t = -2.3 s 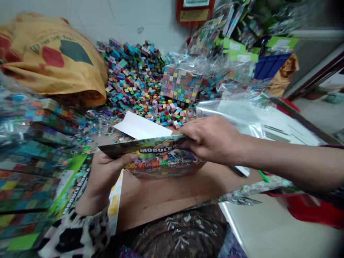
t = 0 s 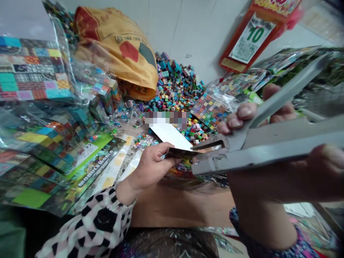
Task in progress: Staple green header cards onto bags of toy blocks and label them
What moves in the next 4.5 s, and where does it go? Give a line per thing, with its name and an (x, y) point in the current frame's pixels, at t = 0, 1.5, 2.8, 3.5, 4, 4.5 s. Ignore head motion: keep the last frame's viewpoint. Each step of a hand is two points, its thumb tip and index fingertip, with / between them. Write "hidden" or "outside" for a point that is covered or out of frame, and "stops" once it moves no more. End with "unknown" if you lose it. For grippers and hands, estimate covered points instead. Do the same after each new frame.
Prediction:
bag of toy blocks with green header card: (191, 163) (189, 166) (200, 169) (206, 169) (211, 172) (212, 175)
gray metal plier stapler: (269, 140) (236, 132) hidden (304, 132) (341, 152) outside
left hand: (179, 160)/(183, 153) (170, 166)/(181, 151) (173, 156)/(172, 164) (176, 156)/(175, 142) (212, 161)/(203, 158) (211, 160)/(203, 161)
right hand: (302, 134)/(260, 90) (202, 132)/(202, 124) unknown

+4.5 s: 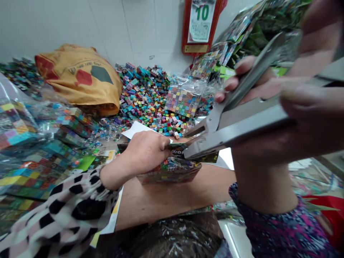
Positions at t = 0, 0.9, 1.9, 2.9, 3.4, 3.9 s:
bag of toy blocks with green header card: (171, 163) (160, 171) (166, 167) (175, 167) stops
gray metal plier stapler: (253, 118) (192, 125) hidden (247, 121) (225, 119) (216, 112)
left hand: (167, 150)/(162, 154) (159, 153)/(163, 155) (162, 156)/(171, 138) (188, 150)/(185, 151) (183, 150)/(186, 152) (184, 147)/(180, 154)
right hand: (262, 98)/(314, 14) (172, 118)/(179, 70) unknown

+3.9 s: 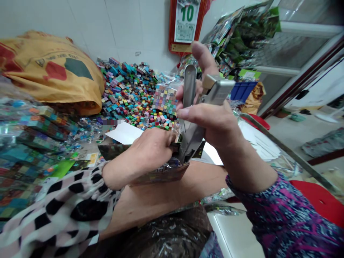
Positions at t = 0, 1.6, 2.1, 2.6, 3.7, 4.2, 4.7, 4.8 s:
bag of toy blocks with green header card: (161, 169) (161, 162) (158, 161) (156, 160) (162, 162) stops
gray metal plier stapler: (199, 111) (254, 107) (222, 148) (205, 170) stops
yellow label backing strip: (73, 246) (73, 246) (73, 246) hidden hidden hidden (77, 233) (77, 238)
right hand: (179, 115)/(185, 49) (320, 65)/(298, 49) unknown

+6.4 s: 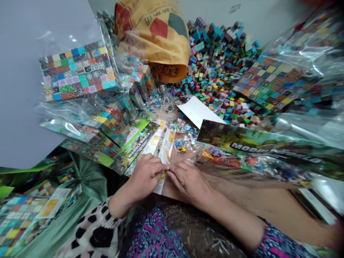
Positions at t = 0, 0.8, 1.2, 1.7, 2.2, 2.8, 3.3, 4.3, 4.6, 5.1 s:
white and yellow sticker label: hidden hidden hidden hidden (170, 169) (168, 168) (173, 164) (273, 224) (311, 224) outside
yellow label backing strip: (164, 172) (164, 171) (162, 170) (160, 169) (157, 169) (165, 167) (158, 157) (154, 161) stops
left hand: (162, 169)/(168, 172) (161, 170)/(167, 174) (162, 169)/(167, 173) (163, 170)/(168, 173) (150, 166)/(152, 170) (162, 162)/(162, 168) (150, 154)/(149, 160) (254, 206)/(236, 205) (295, 210)/(277, 219) (316, 197)/(339, 208)
right hand: (169, 173)/(167, 171) (171, 171)/(167, 178) (171, 171)/(167, 179) (173, 172)/(167, 173) (176, 170)/(175, 175) (170, 175)/(169, 167) (182, 174)/(181, 183) (318, 254)/(301, 236) outside/(327, 198) outside

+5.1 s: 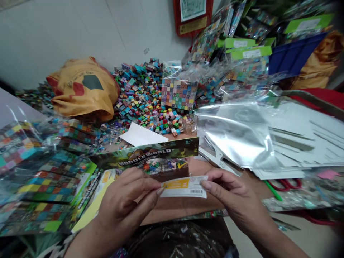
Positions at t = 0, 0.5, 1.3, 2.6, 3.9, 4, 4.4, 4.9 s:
bag of toy blocks with green header card: (153, 162) (157, 161) (167, 161) (136, 163) (132, 159) (132, 159) (131, 157) (129, 155)
white and yellow sticker label: (183, 187) (189, 157) (181, 149) (195, 145) hidden hidden hidden (196, 149)
left hand: (157, 188)/(163, 191) (145, 162)/(147, 145) (166, 148)/(162, 150) (188, 139)/(186, 149) (197, 141)/(187, 151) (197, 141)/(188, 150) (199, 142)/(203, 135) (192, 144)/(187, 151)
right hand: (203, 183)/(202, 185) (214, 159)/(211, 158) (203, 149)/(200, 148) (193, 147)/(191, 149) (197, 150)/(195, 150) (201, 149)/(198, 150) (197, 150)/(196, 152) (198, 151)/(195, 153)

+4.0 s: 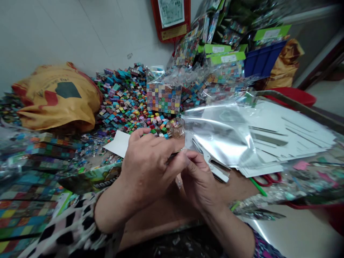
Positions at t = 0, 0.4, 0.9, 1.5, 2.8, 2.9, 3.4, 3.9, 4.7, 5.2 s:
bag of toy blocks with green header card: (113, 176) (112, 174) (110, 172) (109, 175) (126, 182) (130, 181) (133, 180) (126, 181) (116, 187) (157, 238)
white and yellow sticker label: hidden hidden (180, 158) hidden (157, 166) (162, 166) (162, 163) (152, 164) (165, 162) hidden
left hand: (180, 151)/(172, 161) (181, 151)/(185, 143) (175, 154)/(171, 161) (174, 154)/(176, 166) (51, 185)/(31, 168) (62, 184)/(48, 169) (96, 185)/(97, 175) (95, 187)/(98, 176) (97, 186)/(89, 177) (124, 237)/(129, 206)
right hand: (185, 158)/(183, 159) (180, 159)/(181, 161) (183, 161)/(180, 163) (175, 166)/(171, 170) (175, 161)/(165, 163) (174, 165)/(165, 161) (166, 165)/(170, 154) (149, 166)/(147, 136) (102, 186)/(108, 180) (167, 256)/outside

